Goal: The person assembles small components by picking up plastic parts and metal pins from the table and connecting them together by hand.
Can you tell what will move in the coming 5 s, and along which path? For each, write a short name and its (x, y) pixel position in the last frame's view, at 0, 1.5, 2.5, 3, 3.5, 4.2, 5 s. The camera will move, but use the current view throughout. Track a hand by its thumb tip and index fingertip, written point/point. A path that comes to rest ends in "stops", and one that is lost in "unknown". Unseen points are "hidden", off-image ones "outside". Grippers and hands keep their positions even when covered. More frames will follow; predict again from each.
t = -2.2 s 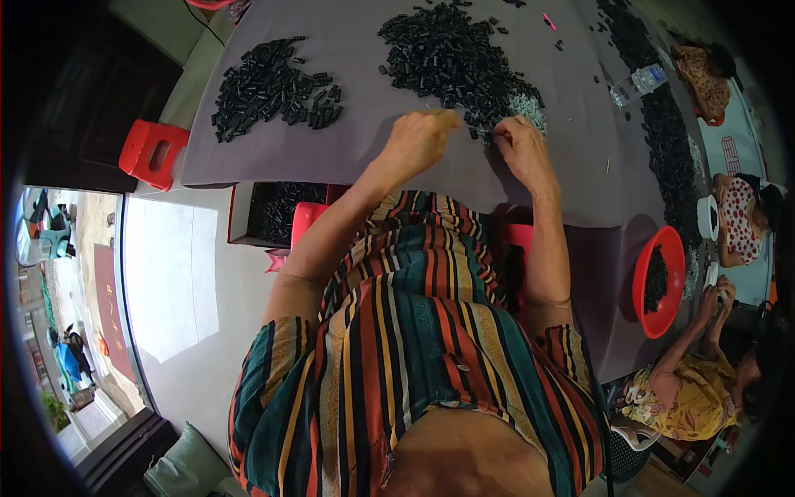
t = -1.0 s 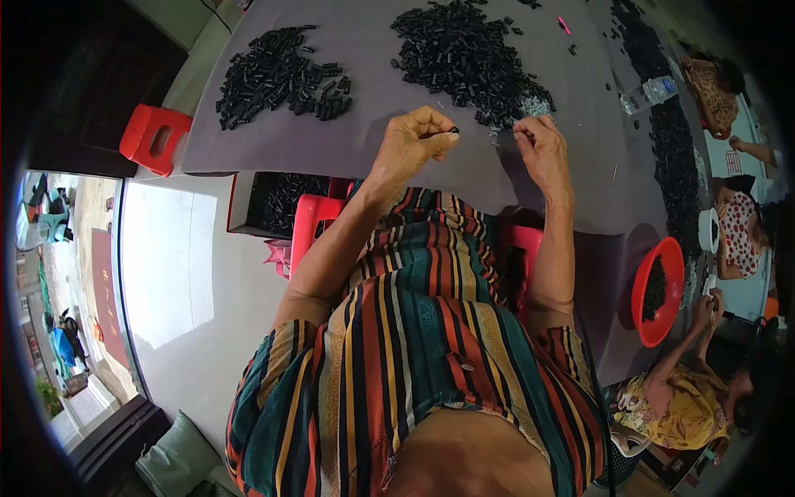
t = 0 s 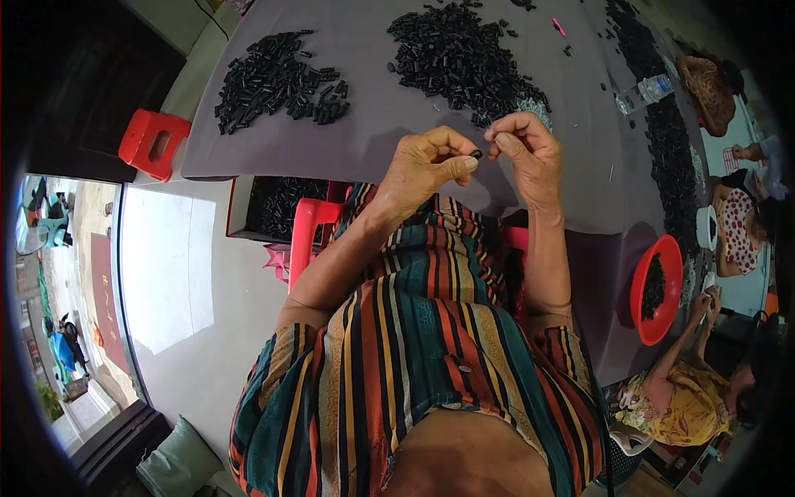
black plastic connector cap: hidden hidden hidden hidden (503, 130) (494, 138) (485, 154)
right hand: (500, 130)/(498, 127) (500, 114)/(499, 111) (509, 138)/(511, 135) (499, 132)/(504, 130) (510, 123)/(505, 121) (504, 131)/(499, 124) (495, 149)/(494, 144)

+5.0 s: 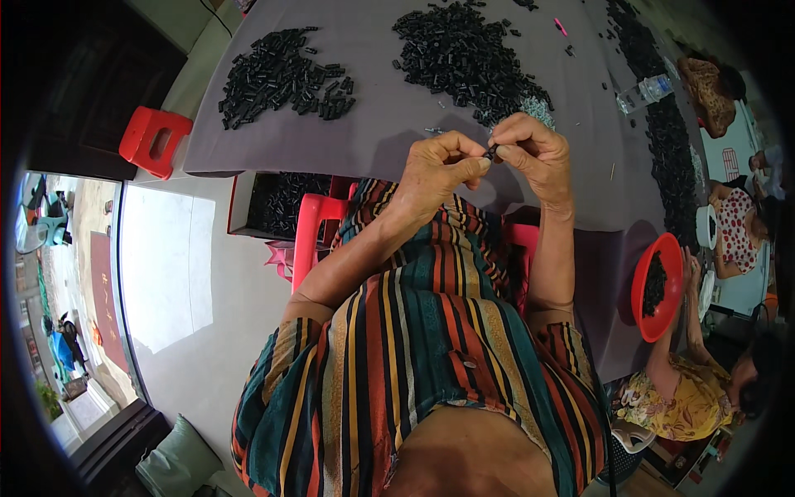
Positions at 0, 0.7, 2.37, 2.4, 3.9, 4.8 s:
black plastic connector housing: (486, 155) (484, 153) (458, 154) (459, 155) (357, 124) (357, 124)
black plastic connector cap: (493, 149) (490, 150) (464, 159) (465, 159) (363, 121) (363, 121)
left hand: (483, 160)/(484, 155) (484, 157)/(482, 151) (450, 151)/(453, 155) (449, 151)/(453, 155) (424, 114)/(422, 106) (428, 107)/(431, 101)
right hand: (500, 145)/(500, 141) (496, 145)/(496, 140) (441, 153)/(466, 156) (440, 154)/(465, 156) (506, 119)/(511, 115) (450, 139)/(450, 132)

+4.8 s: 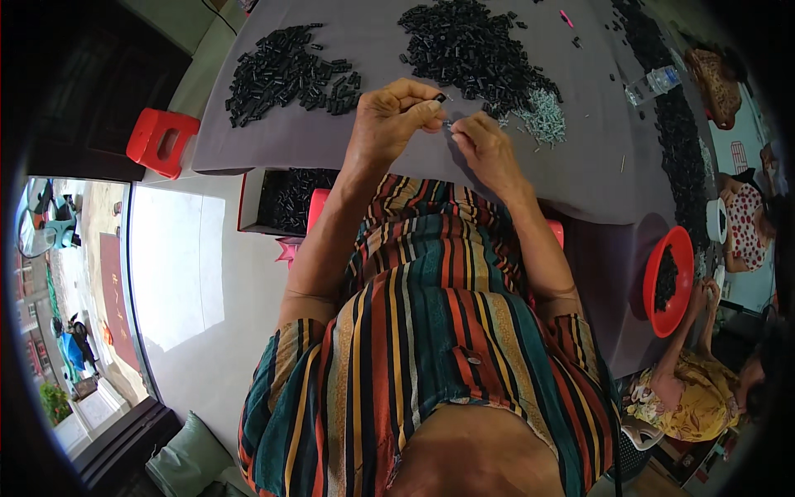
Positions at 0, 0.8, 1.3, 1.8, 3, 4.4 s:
black plastic connector housing: (440, 98) (476, 139) (471, 137) (467, 135) (464, 140) (462, 141)
left hand: (437, 100)/(440, 94) (467, 141)/(475, 139) (466, 139)/(467, 136) (464, 137)/(465, 135) (464, 144)/(463, 140) (459, 143)/(460, 139)
right hand: (460, 132)/(460, 125) (484, 116)/(487, 113) (493, 111)/(493, 111) (500, 122)/(498, 117) (499, 120)/(497, 113) (494, 116)/(494, 114)

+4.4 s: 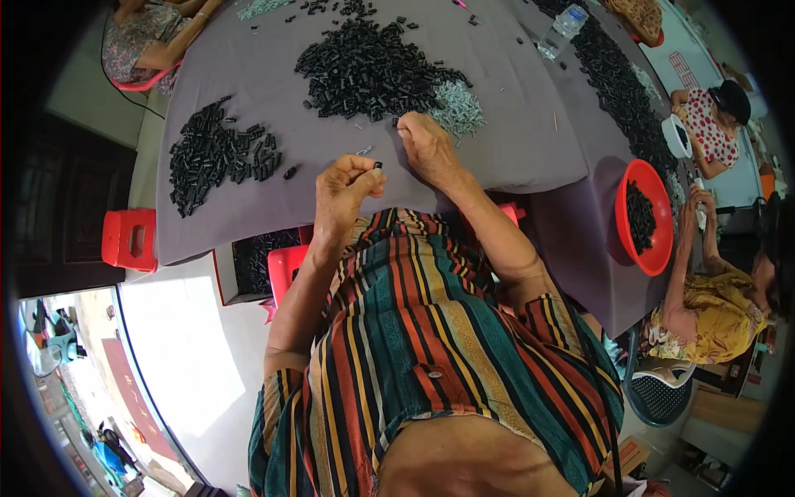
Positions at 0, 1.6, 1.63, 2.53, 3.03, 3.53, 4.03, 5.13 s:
black plastic connector housing: (378, 165) (371, 154) (370, 153) (365, 152) (353, 148) (369, 151) (384, 157) (434, 199)
small metal pin: hidden (395, 133) (392, 135) (373, 156) hidden hidden hidden hidden
left hand: (375, 168)/(376, 164) (373, 158)/(370, 156) (372, 156)/(368, 155) (369, 156)/(360, 152) (356, 149)/(350, 146) (369, 155)/(367, 149) (381, 161)/(383, 153) (431, 201)/(432, 201)
right hand: (405, 127)/(404, 126) (396, 131)/(393, 124) (395, 130)/(391, 125) (375, 152)/(373, 150) (385, 147)/(388, 143) (381, 154)/(380, 148) (392, 145)/(388, 140) (404, 116)/(399, 112)

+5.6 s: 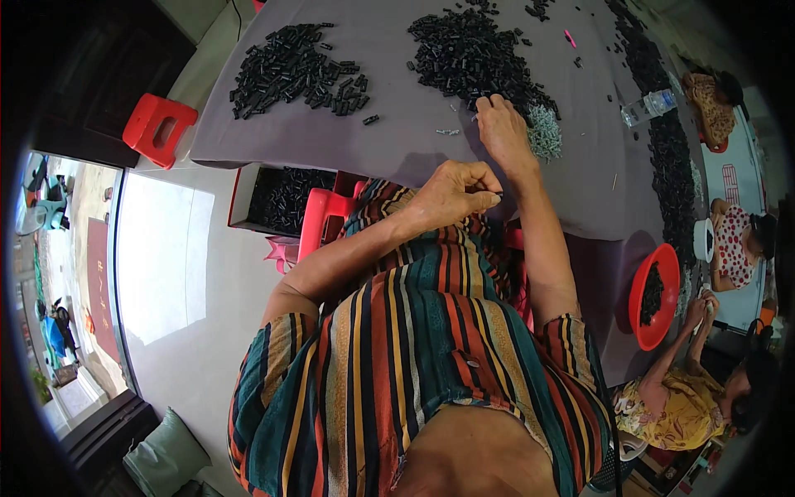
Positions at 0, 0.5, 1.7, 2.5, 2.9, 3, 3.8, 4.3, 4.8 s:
black plastic connector housing: (499, 194) (490, 170) (484, 152) (489, 163) (492, 166) (492, 165) (483, 153) (480, 151) (462, 158)
black plastic connector cap: hidden hidden (491, 147) (497, 160) (499, 165) (498, 165) (492, 147) (486, 147) (466, 162)
left hand: (496, 196)/(495, 195) (485, 172)/(485, 170) (480, 155)/(481, 153) (480, 157)/(484, 165) (484, 161)/(489, 166) (483, 161)/(488, 165) (479, 156)/(479, 155) (476, 157)/(476, 155) (455, 159)/(459, 159)
right hand: (482, 111)/(486, 106) (510, 104)/(501, 104) (498, 139)/(494, 132) (506, 152)/(502, 149) (508, 159)/(504, 154) (508, 160)/(504, 154) (511, 147)/(508, 132) (486, 157)/(498, 142) (446, 161)/(470, 159)

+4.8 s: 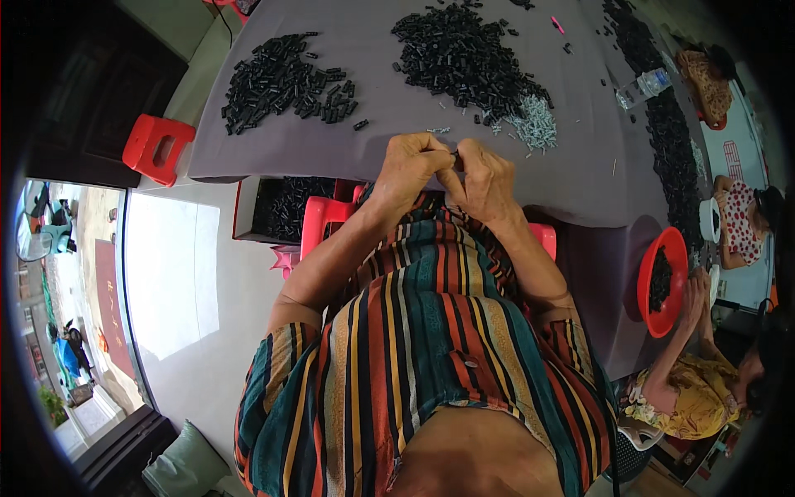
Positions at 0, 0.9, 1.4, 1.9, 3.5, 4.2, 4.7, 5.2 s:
black plastic connector housing: (453, 155) (392, 108) hidden hidden hidden hidden hidden hidden
black plastic connector cap: (458, 159) (397, 107) hidden hidden hidden hidden hidden hidden
black plastic connector housing: hidden hidden hidden hidden (459, 141) (465, 155) (468, 155) (456, 142)
small metal pin: hidden hidden hidden (496, 132) (474, 119) (470, 156) (474, 158) hidden
left hand: (446, 157)/(450, 156) (388, 110)/(386, 111) (314, 100)/(309, 96) (350, 104)/(344, 99) (463, 147)/(456, 141) (466, 158)/(462, 155) (466, 156)/(461, 153) (456, 146)/(454, 141)
right hand: (438, 160)/(462, 156) (490, 123)/(494, 117) (486, 118)/(492, 117) (509, 108)/(504, 113) (486, 117)/(482, 111) (477, 149)/(477, 145) (479, 153)/(478, 148) (471, 145)/(469, 134)

